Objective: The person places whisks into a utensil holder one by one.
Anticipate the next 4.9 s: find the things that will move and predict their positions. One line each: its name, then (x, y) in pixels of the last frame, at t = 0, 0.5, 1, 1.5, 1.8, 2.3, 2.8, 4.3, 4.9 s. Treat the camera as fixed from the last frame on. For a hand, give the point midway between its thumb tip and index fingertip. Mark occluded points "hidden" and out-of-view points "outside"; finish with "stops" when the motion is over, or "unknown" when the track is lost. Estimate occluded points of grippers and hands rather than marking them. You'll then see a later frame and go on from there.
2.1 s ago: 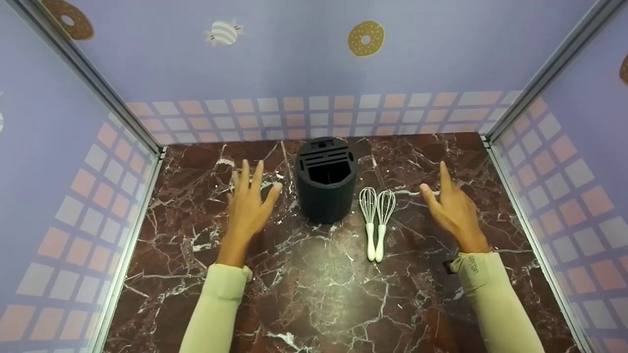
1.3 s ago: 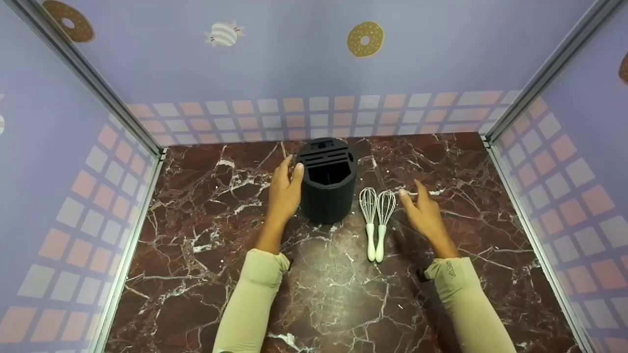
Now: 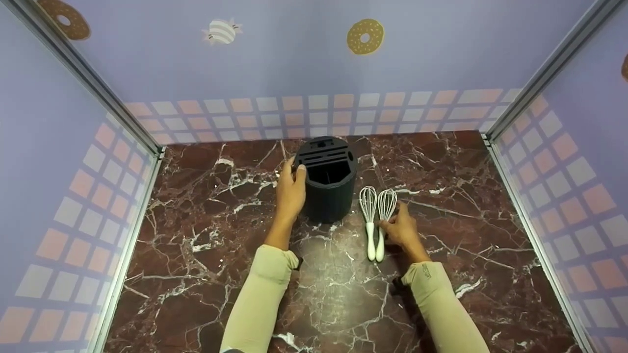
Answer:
white wire whisk: (384, 219) (388, 213) (388, 196) (382, 172) (372, 161) (364, 138) (356, 133) (328, 157) (322, 164)
right hand: (383, 208) (390, 201) (390, 186) (384, 161) (374, 148) (372, 124) (363, 118) (322, 148) (315, 158)

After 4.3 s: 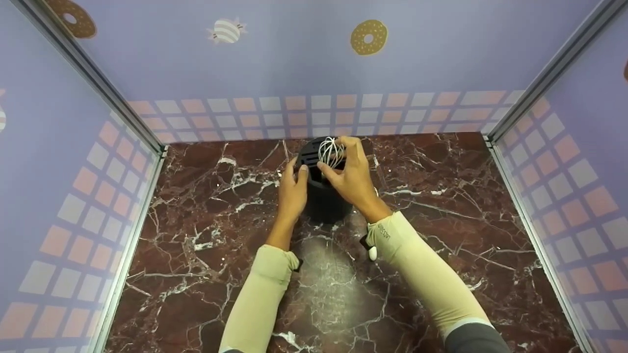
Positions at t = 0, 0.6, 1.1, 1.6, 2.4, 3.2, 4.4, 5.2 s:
white wire whisk: (331, 157) (325, 164) (321, 169) stops
right hand: (325, 147) (317, 157) (312, 165) (317, 165) (381, 148) (389, 179) (369, 205) (370, 207)

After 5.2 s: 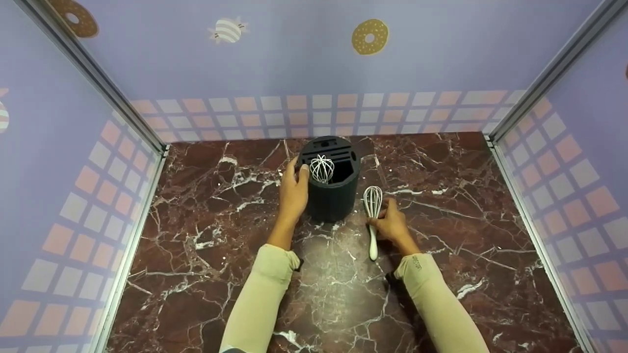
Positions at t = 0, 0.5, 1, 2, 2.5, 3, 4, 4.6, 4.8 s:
white wire whisk: (373, 217) (373, 216) (373, 204) (378, 159) (378, 142) (376, 132) (357, 155) (350, 160) (348, 161)
right hand: (371, 206) (372, 205) (373, 193) (380, 143) (384, 125) (384, 119) (361, 142) (351, 150) (347, 152)

